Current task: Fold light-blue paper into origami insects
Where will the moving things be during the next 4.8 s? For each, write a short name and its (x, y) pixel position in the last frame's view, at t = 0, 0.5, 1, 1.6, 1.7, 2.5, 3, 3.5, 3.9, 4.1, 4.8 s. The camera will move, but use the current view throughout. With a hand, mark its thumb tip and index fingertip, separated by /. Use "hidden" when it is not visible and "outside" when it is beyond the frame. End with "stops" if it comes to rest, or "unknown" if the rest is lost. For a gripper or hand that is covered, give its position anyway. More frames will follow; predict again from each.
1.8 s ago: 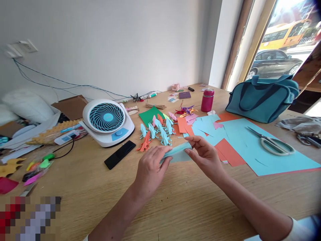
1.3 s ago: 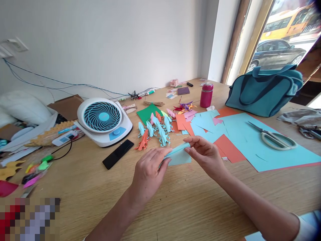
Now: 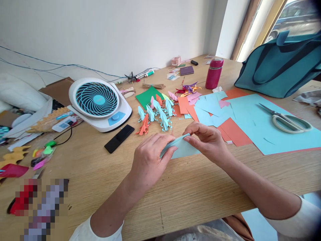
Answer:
folded light-blue paper: (183, 147) (183, 149) (183, 150) (185, 135) (186, 134) (184, 135) (183, 134) (168, 158) (176, 176) (178, 177) (183, 178)
left hand: (174, 147)/(177, 143) (174, 146)/(176, 143) (173, 145)/(176, 142) (154, 134)/(151, 123) (155, 135)/(153, 124) (152, 134)/(153, 129) (149, 133)/(151, 131) (144, 132)/(144, 136) (170, 144)/(171, 145) (174, 147)/(175, 148) (184, 165)/(183, 153)
right hand: (186, 138)/(185, 138) (185, 140)/(183, 138) (186, 137)/(187, 137) (205, 122)/(206, 122) (206, 122)/(208, 122) (207, 125)/(210, 124) (204, 126)/(207, 127) (193, 149)/(194, 150) (197, 176)/(190, 174) (198, 177)/(190, 175) (200, 184)/(194, 185)

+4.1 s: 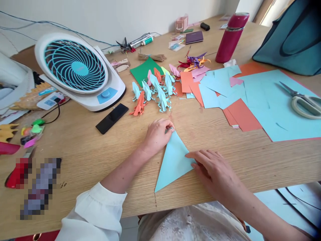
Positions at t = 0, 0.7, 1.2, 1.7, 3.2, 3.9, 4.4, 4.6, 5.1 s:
folded light-blue paper: (174, 161) (180, 163) (179, 161) (180, 161) (184, 158) (180, 147) stops
left hand: (172, 130)/(173, 131) (181, 149)/(181, 137) (181, 150)/(179, 136) (183, 154)/(180, 136) (193, 166)/(186, 137) (190, 172)/(200, 157) (193, 180)/(200, 161) (194, 183)/(199, 160) (193, 180)/(198, 159)
right hand: (195, 163)/(187, 160) (197, 169)/(190, 169) (196, 170)/(186, 163) (203, 157)/(191, 156) (212, 183)/(197, 170) (206, 182)/(200, 165) (206, 180)/(202, 170) stops

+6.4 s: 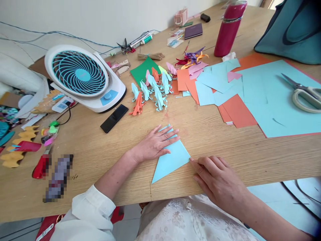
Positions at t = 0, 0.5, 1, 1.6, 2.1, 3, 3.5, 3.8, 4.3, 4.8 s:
folded light-blue paper: (172, 155) (171, 155) (172, 154) (177, 153) (179, 150) (173, 153) (173, 153) (174, 153) (166, 152) (159, 161)
left hand: (172, 155)/(180, 139) (174, 150)/(180, 134) (179, 142)/(180, 125) (186, 139)/(180, 123) (188, 140)/(181, 122) (174, 141)/(178, 121) (175, 141)/(178, 123) (176, 140)/(180, 125) (161, 129)/(167, 120) (148, 122)/(158, 120)
right hand: (196, 174)/(192, 165) (197, 174)/(191, 163) (197, 174)/(191, 164) (195, 175)/(191, 165) (206, 171)/(194, 160) (188, 136)/(180, 135) (196, 158)/(185, 154) (200, 180)/(189, 169) (188, 159)/(174, 153) (175, 136)/(164, 137)

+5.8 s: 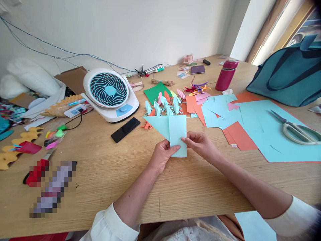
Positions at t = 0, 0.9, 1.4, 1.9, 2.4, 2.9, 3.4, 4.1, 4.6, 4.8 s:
folded light-blue paper: (172, 132) (160, 132) (160, 134) (161, 126) (158, 123) (157, 121) (157, 122) (163, 123) stops
white-handled scissors: (294, 129) (291, 128) (247, 131) (200, 135) (201, 148) (200, 151) (199, 151) (200, 148) stops
left hand: (181, 146)/(180, 140) (175, 142)/(173, 139) (175, 140)/(175, 137) (174, 133)/(174, 129) (166, 123)/(166, 122) (159, 120)/(165, 118) (160, 121)/(164, 119) (174, 127)/(174, 125) (176, 128)/(174, 123) (175, 128)/(173, 122)
right hand: (181, 138)/(188, 146) (280, 131)/(289, 132) unknown

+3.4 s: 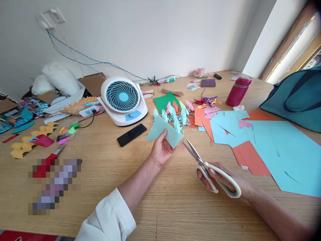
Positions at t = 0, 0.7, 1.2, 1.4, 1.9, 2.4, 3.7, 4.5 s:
folded light-blue paper: (164, 131) (170, 134) (169, 133) (168, 133) (168, 132) (170, 133) (175, 136) (177, 136)
left hand: (167, 131)/(172, 129) (181, 139)/(181, 136) (183, 140)/(181, 135) (182, 140)/(181, 133) (181, 139)/(180, 134) (185, 143)/(184, 135) (192, 149)/(191, 143) (181, 137)/(181, 134)

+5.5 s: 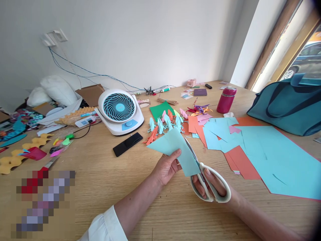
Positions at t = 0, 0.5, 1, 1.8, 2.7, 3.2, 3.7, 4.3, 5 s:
folded light-blue paper: (176, 148) (176, 147) (179, 149) (180, 150) (166, 139) (184, 167) (189, 163) (186, 164) (173, 149)
white-handled scissors: (203, 171) (203, 171) (205, 170) (206, 170) (201, 172) (212, 153) (213, 155) (208, 162) (207, 164)
left hand: (182, 150)/(182, 147) (182, 151)/(182, 147) (184, 152)/(185, 150) (179, 148)/(179, 143) (167, 139)/(163, 133) (184, 162)/(189, 157) (179, 144)/(184, 143) (190, 157)/(187, 144) (167, 137)/(168, 135)
right hand: (204, 170)/(194, 181) (203, 170)/(196, 181) (204, 168)/(205, 192) (204, 169)/(205, 194) (202, 173)/(195, 184) (205, 157)/(200, 159) (201, 161)/(204, 159) (198, 167)/(202, 163) (204, 168)/(198, 171)

